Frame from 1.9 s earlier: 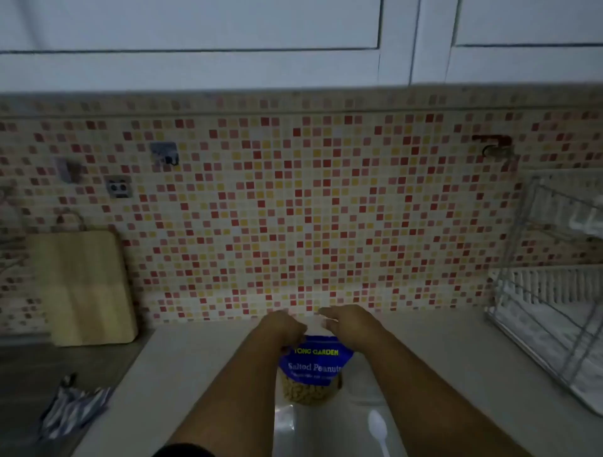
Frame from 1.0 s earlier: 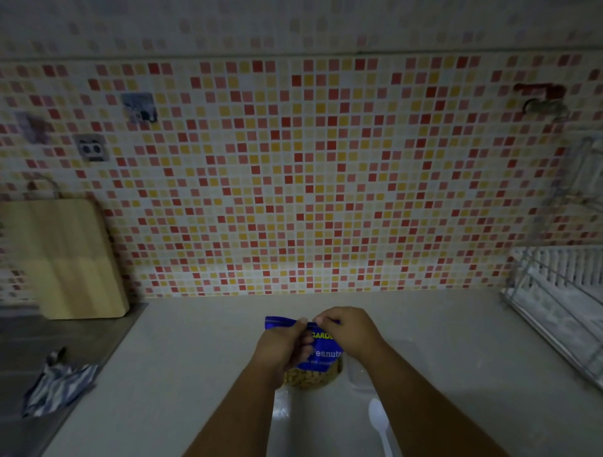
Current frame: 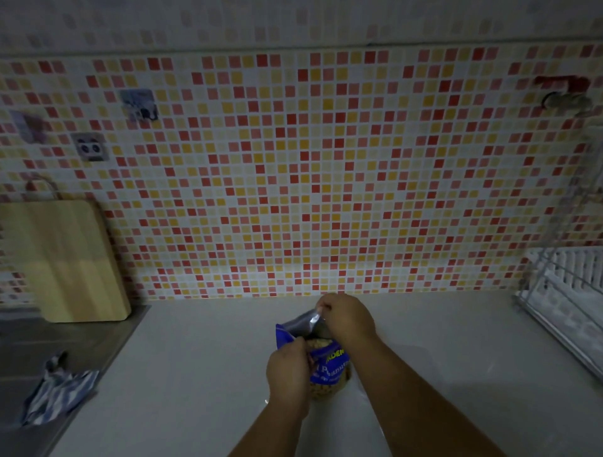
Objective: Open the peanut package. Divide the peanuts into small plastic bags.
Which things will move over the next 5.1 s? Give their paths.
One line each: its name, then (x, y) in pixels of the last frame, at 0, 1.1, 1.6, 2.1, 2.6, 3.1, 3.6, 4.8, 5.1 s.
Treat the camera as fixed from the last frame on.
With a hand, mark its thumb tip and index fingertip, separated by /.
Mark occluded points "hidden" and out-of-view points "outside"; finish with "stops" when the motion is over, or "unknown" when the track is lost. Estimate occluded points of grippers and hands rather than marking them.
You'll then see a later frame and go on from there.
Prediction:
blue salted peanut pouch: (316, 355) (316, 356) (317, 365) (315, 367) (313, 367) (308, 370) stops
white plastic spoon: (395, 441) (395, 441) outside (370, 321) (322, 349) (323, 347) (328, 343) stops
small clear plastic bag: (285, 430) (285, 430) (285, 430) (285, 430) (285, 430) (285, 430) (277, 435) (299, 454) (295, 440)
left hand: (303, 351)/(310, 358) (281, 319)/(299, 322) (284, 320)/(298, 326) (283, 322)/(296, 327) (283, 322)/(299, 328) (264, 317)/(280, 323) (259, 409)/(262, 407) (297, 427)/(305, 419) (299, 420)/(294, 423)
right hand: (325, 310)/(318, 311) (328, 299)/(329, 308) outside/(406, 434) (379, 319)/(374, 324) (328, 337)/(332, 323) (338, 312)/(334, 311) (343, 423)/(340, 432) (310, 431)/(305, 431) (312, 418)/(316, 414)

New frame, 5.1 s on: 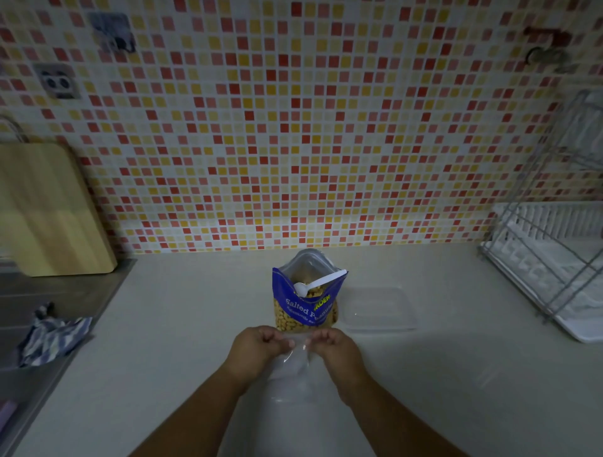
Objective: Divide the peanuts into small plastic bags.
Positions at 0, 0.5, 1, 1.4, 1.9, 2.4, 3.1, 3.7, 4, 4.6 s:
white plastic spoon: (319, 282) (319, 282) (319, 282) (319, 282) (311, 281) (307, 288) (312, 286) (335, 271) (341, 262) (314, 239)
small clear plastic bag: (293, 358) (291, 352) (283, 328) (279, 299) (278, 270) (282, 264) (284, 264) (286, 259) (294, 260) (295, 248)
left hand: (294, 346)/(290, 347) (308, 370)/(296, 335) (302, 336)/(306, 304) (298, 310)/(301, 279) (290, 283)/(291, 262) (293, 275)/(291, 254) (295, 273)/(293, 258) (298, 274)/(297, 246) (304, 277)/(306, 250) (308, 255)/(306, 242)
right hand: (305, 344)/(309, 340) (305, 347)/(300, 341) (299, 315)/(286, 312) (287, 294)/(282, 285) (324, 270)/(323, 253) (314, 282)/(320, 263) (330, 269)/(330, 271) (365, 269)/(366, 274) (372, 263)/(373, 264) (339, 234)/(329, 230)

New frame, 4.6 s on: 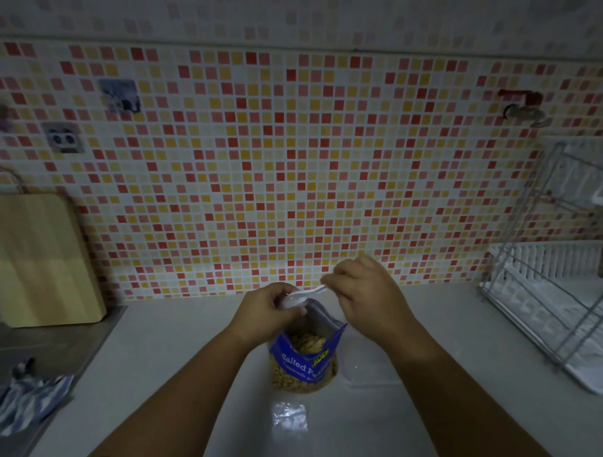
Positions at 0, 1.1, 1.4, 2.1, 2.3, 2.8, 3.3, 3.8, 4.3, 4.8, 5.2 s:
white plastic spoon: (311, 292) (304, 345) (306, 339) (339, 313) (340, 313) (312, 308) (329, 308) (306, 349) (327, 342) stops
small clear plastic bag: (291, 304) (283, 317) (283, 317) (288, 317) (296, 316) (297, 309) (282, 322) (279, 325) (327, 391) (338, 443) (334, 435)
left hand: (305, 309)/(303, 294) (297, 319)/(298, 300) (297, 319)/(298, 300) (297, 330)/(299, 299) (303, 331)/(307, 303) (310, 317)/(311, 297) (297, 308)/(295, 289) (301, 308)/(295, 287) (310, 339)/(316, 337) (302, 409)/(310, 409) (284, 419)/(280, 406)
right hand: (336, 288)/(325, 282) (317, 328)/(323, 331) (319, 325)/(327, 327) (370, 315)/(370, 314) (367, 313)/(369, 314) (325, 302)/(316, 298) (353, 305)/(345, 306) (294, 323)/(298, 307) (333, 355)/(333, 354) (340, 419)/(347, 438) (343, 409)/(345, 417)

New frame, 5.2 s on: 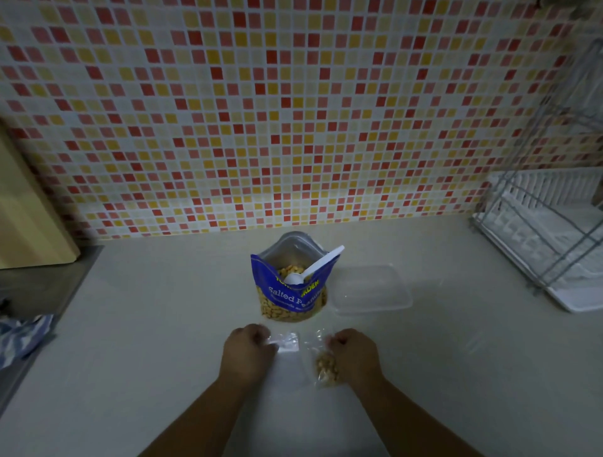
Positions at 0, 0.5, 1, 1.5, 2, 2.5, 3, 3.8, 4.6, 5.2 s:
white plastic spoon: (315, 266) (315, 266) (315, 266) (315, 266) (315, 266) (315, 266) (298, 267) hidden (316, 255) (327, 240)
small clear plastic bag: (285, 360) (283, 354) (287, 372) (268, 312) (282, 277) (278, 248) (263, 244) (256, 244) (244, 240) (286, 236)
left hand: (274, 345)/(270, 334) (262, 339)/(275, 328) (276, 342)/(279, 314) (298, 284)/(279, 291) (317, 291)/(310, 244) (300, 275)/(296, 246) (287, 268)/(285, 237) (281, 262)/(271, 232) (271, 260)/(263, 225) (298, 263)/(294, 229)
right hand: (332, 334)/(334, 341) (333, 334)/(338, 330) (296, 331)/(293, 336) (301, 271)/(297, 270) (311, 258)/(307, 255) (308, 238)/(289, 239) (313, 253)/(313, 231) (300, 269)/(307, 256) (336, 255)/(352, 259) (358, 242)/(358, 243)

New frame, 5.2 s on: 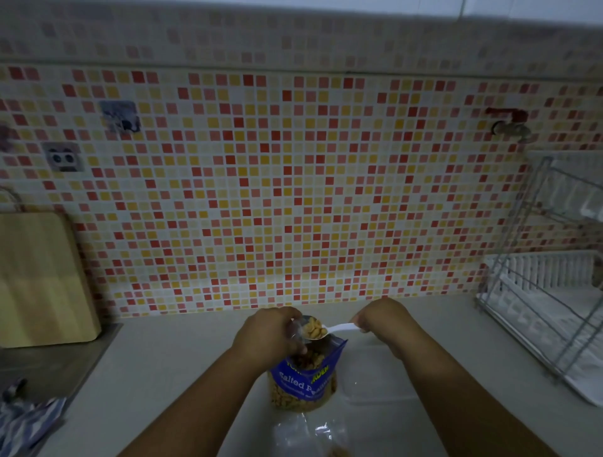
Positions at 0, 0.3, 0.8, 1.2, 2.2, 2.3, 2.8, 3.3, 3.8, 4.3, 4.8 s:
white plastic spoon: (334, 328) (324, 328) (323, 284) (308, 354) (321, 343) (329, 341) (340, 321) (307, 309) (310, 356) (316, 354) (321, 352)
small clear plastic bag: (300, 329) (303, 333) (283, 319) (273, 311) (266, 319) (269, 320) (298, 329) (289, 324) (271, 330) (303, 370) (338, 453)
left hand: (308, 348)/(304, 314) (317, 348)/(310, 318) (298, 316)/(292, 299) (283, 299)/(278, 280) (281, 319)/(276, 298) (286, 328)/(280, 303) (308, 343)/(306, 313) (310, 320)/(304, 307) (288, 317)/(280, 303) (324, 351)/(311, 331) (327, 431)/(329, 432)
right hand: (364, 326)/(364, 327) (340, 320)/(335, 323) (350, 294)/(339, 281) (316, 336)/(318, 334) (346, 335)/(343, 340) (354, 337)/(353, 341) (368, 319)/(366, 316) (326, 306)/(316, 303) (322, 335)/(320, 331) (310, 364)/(307, 356) (338, 431)/(340, 444)

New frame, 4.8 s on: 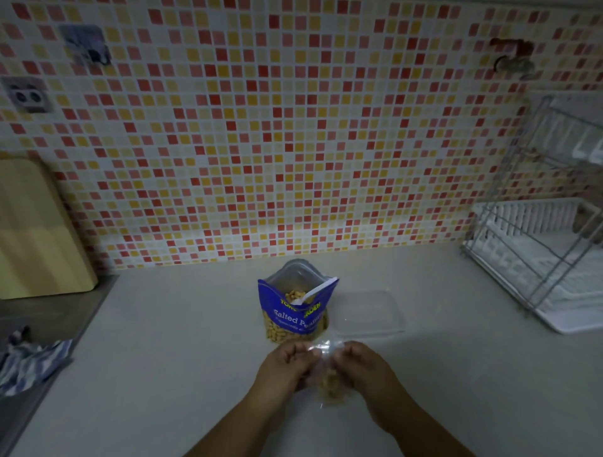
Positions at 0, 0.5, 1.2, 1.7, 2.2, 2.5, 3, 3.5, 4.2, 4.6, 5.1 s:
white plastic spoon: (315, 290) (315, 290) (315, 290) (315, 290) (315, 290) (315, 290) (315, 290) (315, 290) (299, 291) (296, 296) (304, 290)
small clear plastic bag: (329, 372) (357, 374) (327, 381) (332, 378) (334, 373) stops
small clear plastic bag: (291, 371) (293, 376) (278, 378) (275, 364) (291, 340) (297, 306) (297, 296) (289, 282) (274, 290) stops
left hand: (319, 356)/(321, 357) (285, 362)/(278, 351) (264, 364)/(273, 353) (265, 356)/(265, 356) (297, 330)/(294, 335) (306, 300)/(291, 303) (322, 311)/(305, 244) (301, 292)/(302, 266) (287, 291)/(284, 269) (286, 289)/(283, 274) (284, 283)/(281, 270)
right hand: (329, 355)/(330, 364) (359, 347)/(356, 357) (330, 354)/(330, 359) (323, 366)/(333, 351) (307, 316)/(302, 317) (305, 292)/(300, 290) (312, 275)/(307, 274) (313, 255)/(308, 260) (309, 284)/(306, 267) (302, 293)/(310, 281) (319, 280)/(322, 285)

